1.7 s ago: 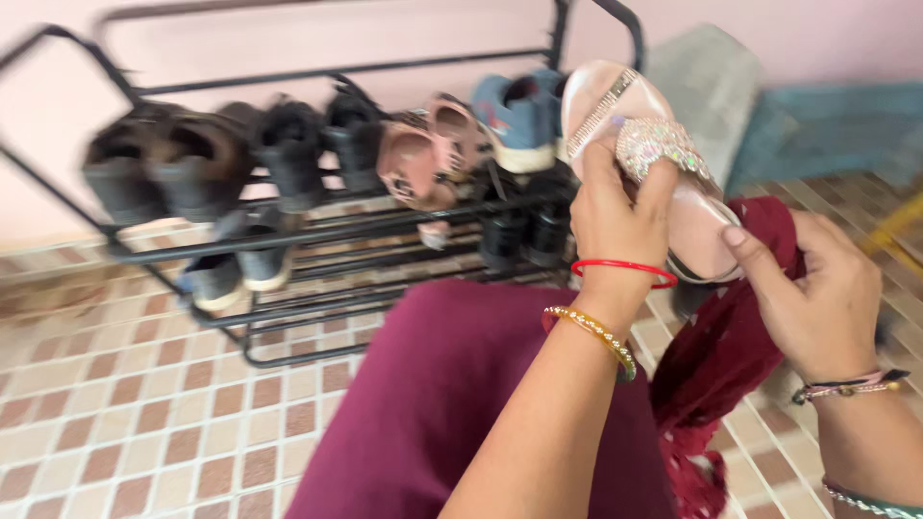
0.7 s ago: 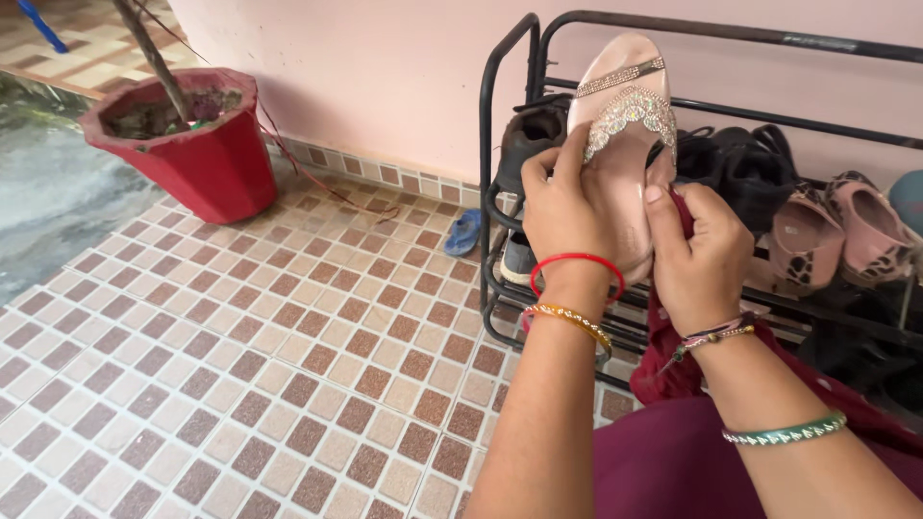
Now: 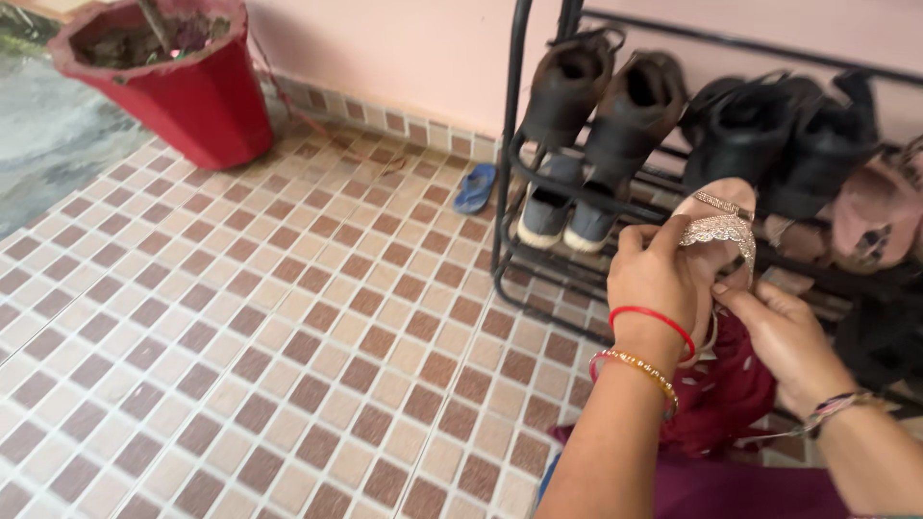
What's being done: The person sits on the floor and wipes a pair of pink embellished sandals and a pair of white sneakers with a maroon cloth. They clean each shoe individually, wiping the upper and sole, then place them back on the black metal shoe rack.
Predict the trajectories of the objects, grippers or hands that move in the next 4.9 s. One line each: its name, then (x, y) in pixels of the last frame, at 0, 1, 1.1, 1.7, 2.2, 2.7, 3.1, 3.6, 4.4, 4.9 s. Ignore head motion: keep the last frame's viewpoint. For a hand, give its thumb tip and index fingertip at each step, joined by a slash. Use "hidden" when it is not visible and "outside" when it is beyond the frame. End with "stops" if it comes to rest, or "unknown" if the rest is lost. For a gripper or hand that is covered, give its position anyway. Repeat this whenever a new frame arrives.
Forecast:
pink embellished sandal: (712, 257) (723, 316) (746, 289) (723, 255) (723, 244) (713, 239) (740, 247) (743, 252) (778, 281) (778, 281)
pink embellished sandal: (798, 242) (798, 242) (798, 242) (785, 258) (787, 258) (775, 253) (795, 265) (791, 271) (836, 302) (836, 302)
maroon cloth: (721, 382) (744, 424) (749, 412) (762, 379) (754, 386) (736, 380) (763, 378) (756, 384) (852, 436) hidden
left hand: (673, 252)/(684, 220) (693, 336)/(700, 294) (716, 339)/(716, 279) (722, 324)/(724, 276) (725, 304)/(725, 269) (718, 279)/(720, 257) (746, 285)/(747, 254) (762, 288)/(756, 256) (841, 384)/(842, 339) unknown
right hand: (728, 292)/(711, 293) (740, 358)/(728, 371) (756, 337)/(741, 347) (777, 270)/(825, 264) (755, 277)/(780, 258) (737, 283)/(764, 284) (767, 277)/(788, 279) (770, 281)/(800, 276) (830, 366)/(838, 367) unknown

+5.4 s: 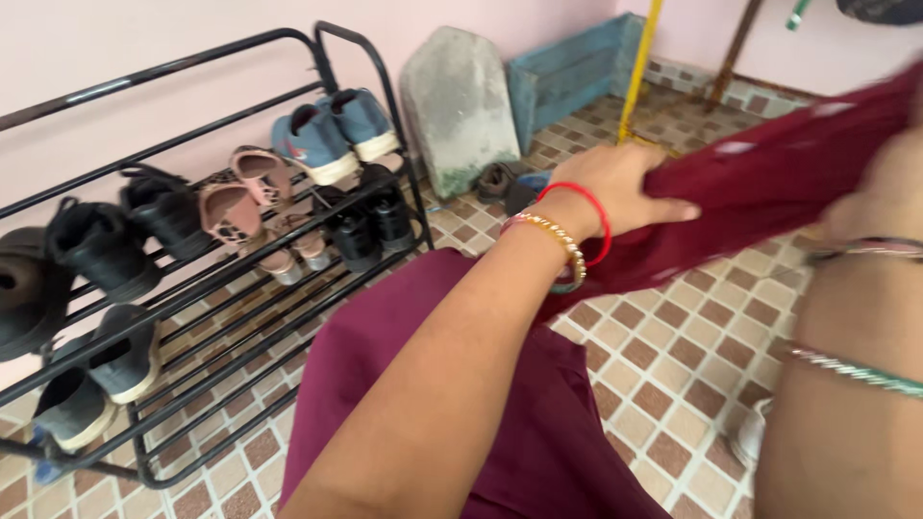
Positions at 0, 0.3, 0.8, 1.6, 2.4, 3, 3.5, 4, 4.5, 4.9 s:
maroon cloth: (750, 180) (725, 312) (732, 410) (696, 435) (630, 392) (615, 237) (536, 163) (546, 183) (546, 182) (554, 230)
white velcro sneaker: (753, 432) (753, 432) (753, 432) (753, 432) (545, 207) (495, 166) (465, 209) (463, 207) (478, 213) (472, 186)
left hand: (691, 212)/(658, 177) (771, 236)/(764, 225) (722, 326)/(714, 318) (696, 345)/(686, 343) (585, 198)/(579, 223) (533, 188)/(541, 200) (546, 204)/(555, 208) (540, 206)/(553, 211) (538, 213)/(551, 212) (521, 204)/(532, 198)
right hand: (852, 82)/(906, 49) (808, 253)/(821, 206) (756, 359)/(792, 349) (714, 394)/(721, 376) (593, 307)/(606, 304) (640, 148)/(642, 141) (538, 169)/(538, 159) (557, 159)/(561, 152) (544, 204)/(550, 187) (556, 222)/(565, 239)

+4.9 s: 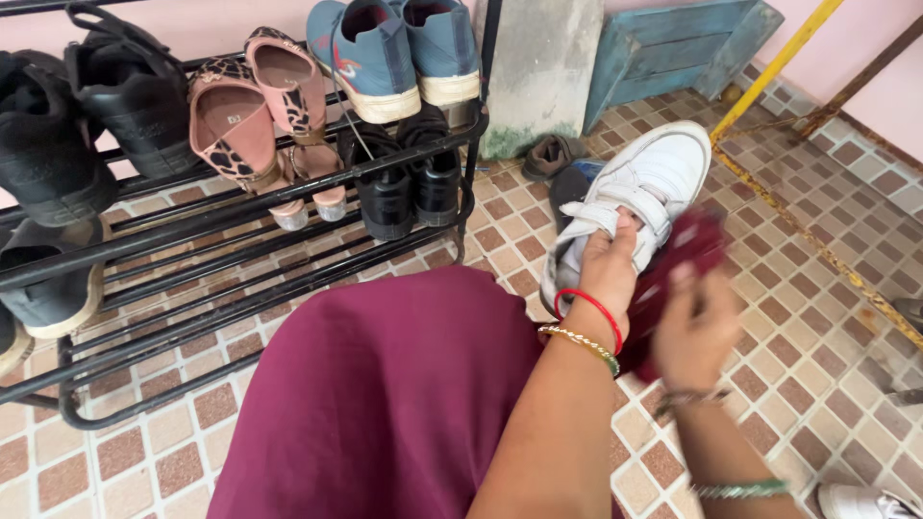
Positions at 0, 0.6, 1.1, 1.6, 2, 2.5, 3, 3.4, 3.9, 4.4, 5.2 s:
maroon cloth: (675, 274) (677, 180) (643, 299) (696, 180) (688, 285) (613, 229) (717, 256) (706, 234) (738, 253) (711, 311) (689, 331)
white velcro sneaker: (635, 205) (609, 241) (641, 184) (596, 245) (612, 264) (576, 282) (639, 251) (628, 249) (656, 231) (663, 198) (628, 281)
left hand: (626, 217)/(636, 211) (645, 232)/(654, 224) (613, 209)/(628, 198) (653, 266)/(635, 261) (668, 301)/(668, 293) (675, 282)/(686, 241) (665, 300)/(689, 289) (666, 286)/(681, 279) (670, 250)/(672, 253) (635, 222)/(646, 203) (666, 253)/(664, 258)
right hand: (683, 266)/(684, 290) (673, 203)/(673, 186) (617, 339)/(632, 312) (708, 193)/(704, 162) (702, 236)/(694, 213) (633, 257)/(584, 246) (727, 214)/(680, 200) (752, 235)/(715, 209) (699, 303)/(722, 258) (609, 334)/(710, 308) (692, 285)/(704, 276)

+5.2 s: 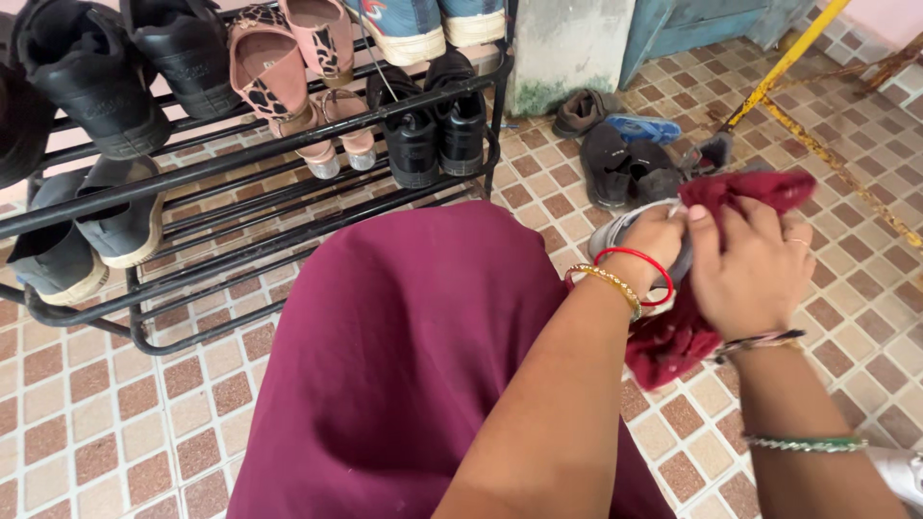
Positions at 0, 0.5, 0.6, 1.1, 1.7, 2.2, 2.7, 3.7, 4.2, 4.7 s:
maroon cloth: (699, 274) (705, 224) (697, 248) (701, 226) (716, 238) (778, 299) (727, 316) (720, 253) (699, 227) (795, 202)
white velcro sneaker: (649, 238) (617, 231) (613, 232) (608, 222) (619, 222) (681, 232) (692, 242) (661, 219) (702, 169) (659, 193)
left hand: (685, 202)/(685, 209) (682, 166)/(661, 204) (673, 164)/(660, 202) (641, 142)/(685, 170) (655, 159)/(697, 191) (696, 313)/(710, 270) (674, 286)/(681, 290) (677, 206)/(601, 253) (641, 165)/(664, 182) (695, 218)/(675, 231)
right hand: (705, 226)/(720, 219) (694, 200)/(706, 188) (690, 189)/(701, 188) (661, 261)/(682, 222) (656, 303)/(677, 266) (816, 277)/(834, 256) (709, 266)/(761, 242) (660, 267)/(712, 257) (661, 256)/(684, 228) (843, 129)/(887, 108)

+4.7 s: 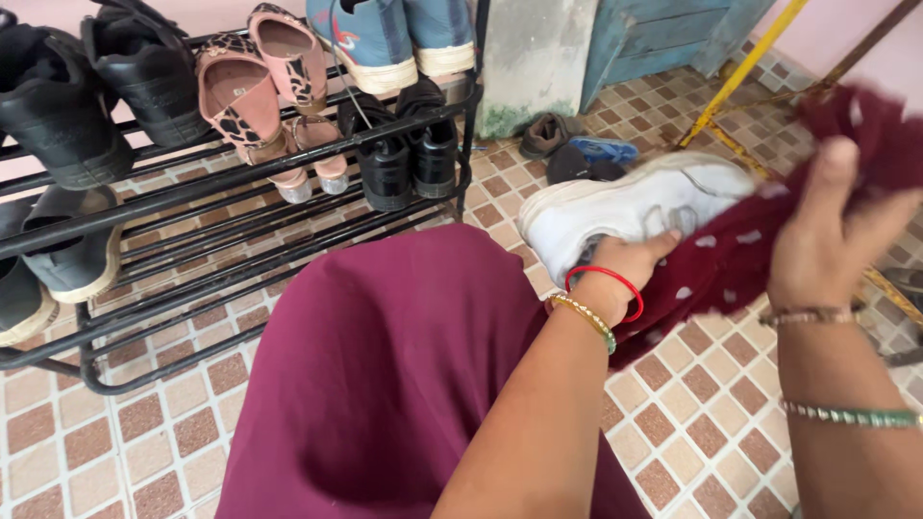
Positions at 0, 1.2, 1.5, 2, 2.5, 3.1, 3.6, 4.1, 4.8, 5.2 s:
maroon cloth: (764, 223) (718, 205) (751, 221) (646, 339) (682, 322) (675, 181) (688, 225) (684, 236) (656, 334) (671, 390)
white velcro sneaker: (635, 213) (632, 221) (652, 224) (740, 176) (732, 131) (577, 212) (617, 229) (607, 238) (671, 232) (745, 280)
left hand: (670, 237)/(651, 249) (691, 250)/(679, 256) (685, 239)/(694, 235) (660, 207)/(683, 191) (728, 238)/(697, 201) (607, 207)/(630, 216) (608, 206)/(619, 226) (601, 206)/(629, 216) (676, 205)/(682, 221) (703, 368)/(691, 322)
right hand: (804, 157)/(840, 138) (739, 181)/(740, 172) (809, 185)/(804, 172) (684, 261)/(650, 235) (754, 241)/(707, 219) (630, 200)/(657, 177) (694, 183)/(699, 184) (641, 276)/(678, 250) (745, 209)/(684, 205) (819, 237)/(742, 224)

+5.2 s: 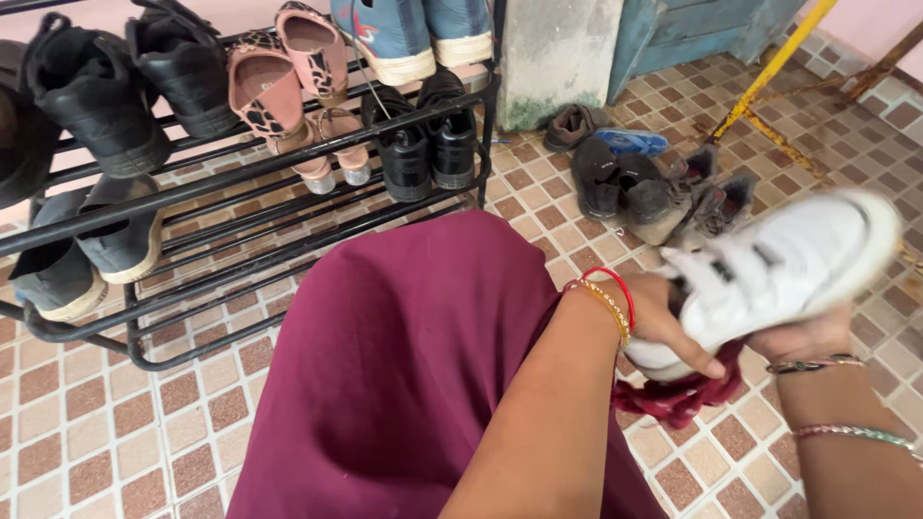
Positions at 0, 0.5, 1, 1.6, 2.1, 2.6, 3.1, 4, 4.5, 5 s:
maroon cloth: (685, 389) (717, 333) (700, 202) (689, 242) (716, 240) (692, 244) (729, 280) (677, 163) (673, 198) (788, 177)
white velcro sneaker: (764, 277) (728, 231) (640, 203) (621, 216) (638, 219) (623, 223) (663, 221) (618, 212) (625, 223) (691, 126)
left hand: (715, 366)/(708, 320) (695, 214)/(698, 224) (651, 200)/(662, 219) (666, 210)/(673, 205) (681, 225)/(678, 225) (681, 225)/(684, 223) (680, 220)/(685, 210) (654, 205)/(661, 196) (666, 216)/(674, 207) (657, 145)/(682, 136)
right hand: (847, 232)/(765, 218) (861, 201)/(833, 188) (688, 228)/(688, 192) (716, 206)/(708, 177) (738, 203)/(731, 177) (715, 212)/(702, 179) (797, 192)/(814, 183) (678, 175)/(679, 152) (682, 222)/(678, 184) (863, 132)/(894, 101)

